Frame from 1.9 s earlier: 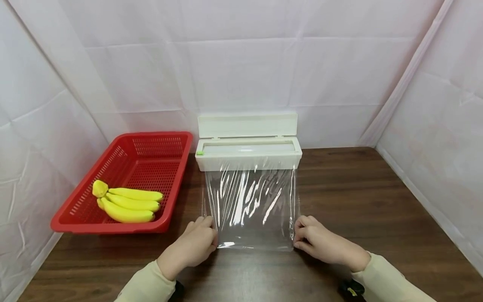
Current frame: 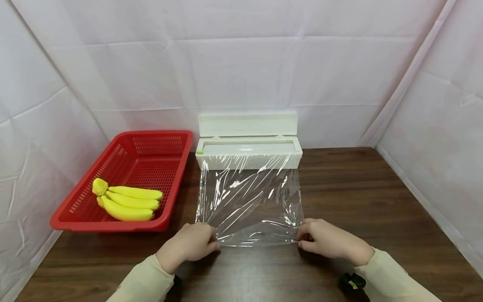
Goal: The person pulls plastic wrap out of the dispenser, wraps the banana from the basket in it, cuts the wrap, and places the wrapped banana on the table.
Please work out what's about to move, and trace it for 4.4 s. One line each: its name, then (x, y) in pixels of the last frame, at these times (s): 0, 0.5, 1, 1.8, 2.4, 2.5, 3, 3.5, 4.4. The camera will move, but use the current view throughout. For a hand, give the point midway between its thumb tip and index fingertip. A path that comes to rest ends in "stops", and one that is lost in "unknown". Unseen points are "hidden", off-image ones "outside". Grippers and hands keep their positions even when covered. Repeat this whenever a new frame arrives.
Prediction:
left hand: (219, 244) (218, 240) (219, 228) (216, 214) (212, 204) (211, 203) (208, 199) (205, 196) (194, 191)

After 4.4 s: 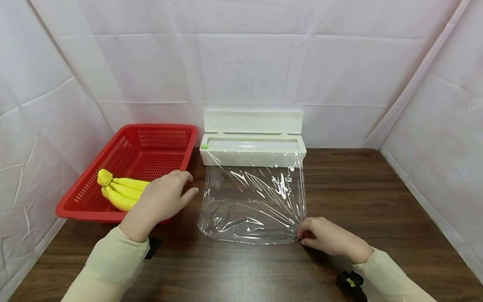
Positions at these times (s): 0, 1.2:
left hand: (197, 186) (177, 176)

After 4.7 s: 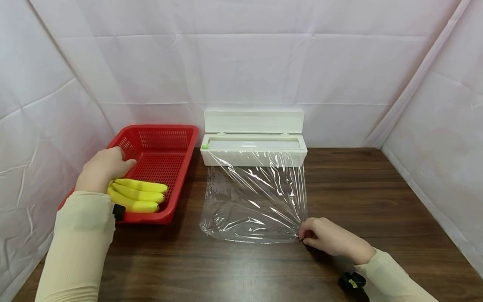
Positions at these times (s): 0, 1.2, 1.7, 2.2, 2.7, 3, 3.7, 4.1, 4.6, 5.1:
bunch of yellow bananas: (135, 194) hidden hidden hidden (138, 190) (139, 190) (140, 188) (141, 184) (143, 177) (141, 175)

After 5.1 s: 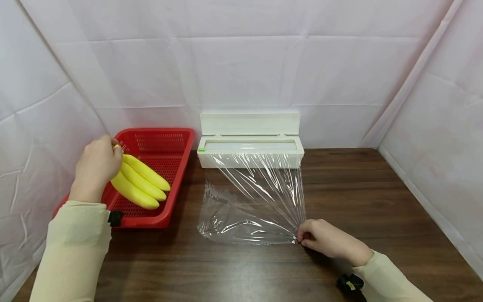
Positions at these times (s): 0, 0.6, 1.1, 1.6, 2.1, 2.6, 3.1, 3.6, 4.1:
bunch of yellow bananas: (137, 179) (141, 175) (141, 172) (140, 170) (146, 166) (151, 164) (156, 163) (161, 161) (168, 162)
left hand: (124, 146) (127, 142) (124, 137) (121, 132) (120, 126) (126, 124) (132, 125) (138, 123) (149, 121)

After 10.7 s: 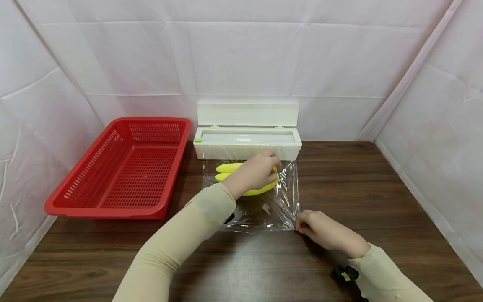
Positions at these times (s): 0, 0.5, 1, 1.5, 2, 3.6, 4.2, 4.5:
left hand: (278, 170) (279, 167) (281, 163) (281, 163) (276, 168) (250, 181) (242, 184) (240, 184)

